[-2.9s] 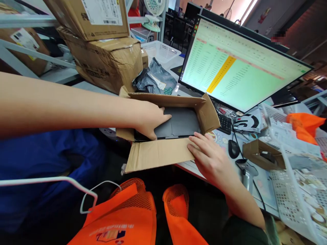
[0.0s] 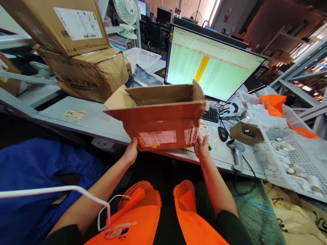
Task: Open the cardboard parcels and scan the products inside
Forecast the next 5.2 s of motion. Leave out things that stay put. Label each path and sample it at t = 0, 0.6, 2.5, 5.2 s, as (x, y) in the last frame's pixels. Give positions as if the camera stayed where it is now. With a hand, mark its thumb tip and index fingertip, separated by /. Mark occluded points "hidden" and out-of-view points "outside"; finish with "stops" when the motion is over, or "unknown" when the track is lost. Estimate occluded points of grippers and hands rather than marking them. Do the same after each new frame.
brown cardboard parcel with white and yellow labels: (161, 119) (149, 118) (120, 97) (106, 61)
left hand: (135, 133)/(147, 134) (159, 143)/(182, 143) (58, 105)/(83, 77) outside
right hand: (204, 136)/(188, 125) (129, 72)/(141, 73) (165, 74)/(149, 78) (168, 6)/(144, 24)

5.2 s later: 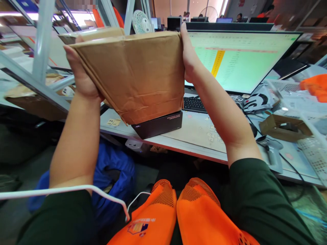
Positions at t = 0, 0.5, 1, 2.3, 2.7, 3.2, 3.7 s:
brown cardboard parcel with white and yellow labels: (135, 76) (140, 74) (146, 90) (153, 111) (161, 137) (165, 150) (164, 149)
left hand: (52, 49)/(91, 39) (75, 18)/(118, 32) (83, 49)/(112, 55) (123, 107)/(126, 98) (133, 163)/(126, 140) (133, 166)/(147, 160) unknown
right hand: (180, 19)/(161, 39) (182, 18)/(163, 44) (183, 31)/(166, 58) (175, 90)/(173, 89) (194, 132)/(189, 119) (199, 167)/(198, 153) (215, 155)/(199, 146)

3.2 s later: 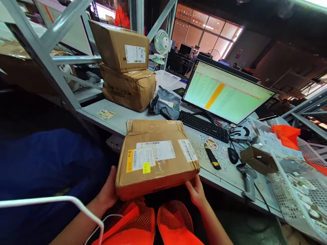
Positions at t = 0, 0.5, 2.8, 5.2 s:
brown cardboard parcel with white and yellow labels: (156, 157) (156, 156) (143, 118) hidden
right hand: (185, 182)/(187, 167) (205, 171)/(190, 160) (173, 102)/(167, 105) (222, 151)/(221, 148)

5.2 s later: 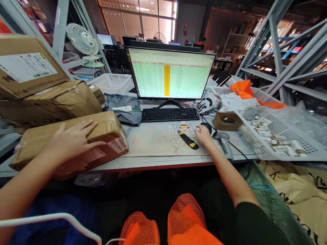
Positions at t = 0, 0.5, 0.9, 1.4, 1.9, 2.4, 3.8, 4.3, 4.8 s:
brown cardboard parcel with white and yellow labels: hidden (66, 138) (85, 131) stops
right hand: (195, 130)/(194, 127) (190, 127)/(190, 123) (192, 127)/(191, 123) (187, 126)/(186, 121) (182, 122)/(182, 117) (178, 119)/(179, 115) (166, 113)/(167, 108) (201, 125)/(204, 121) (202, 128)/(204, 123)

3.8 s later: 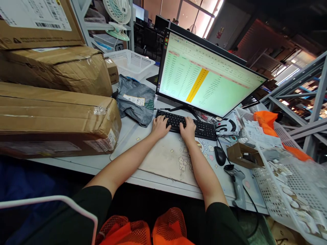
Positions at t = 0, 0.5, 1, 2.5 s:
left hand: (170, 125)/(168, 119) (171, 125)/(169, 120) (170, 132)/(170, 122) (170, 133)/(170, 122)
right hand: (183, 122)/(185, 116) (216, 150)/(220, 146) (216, 153)/(219, 148) (215, 153)/(217, 148)

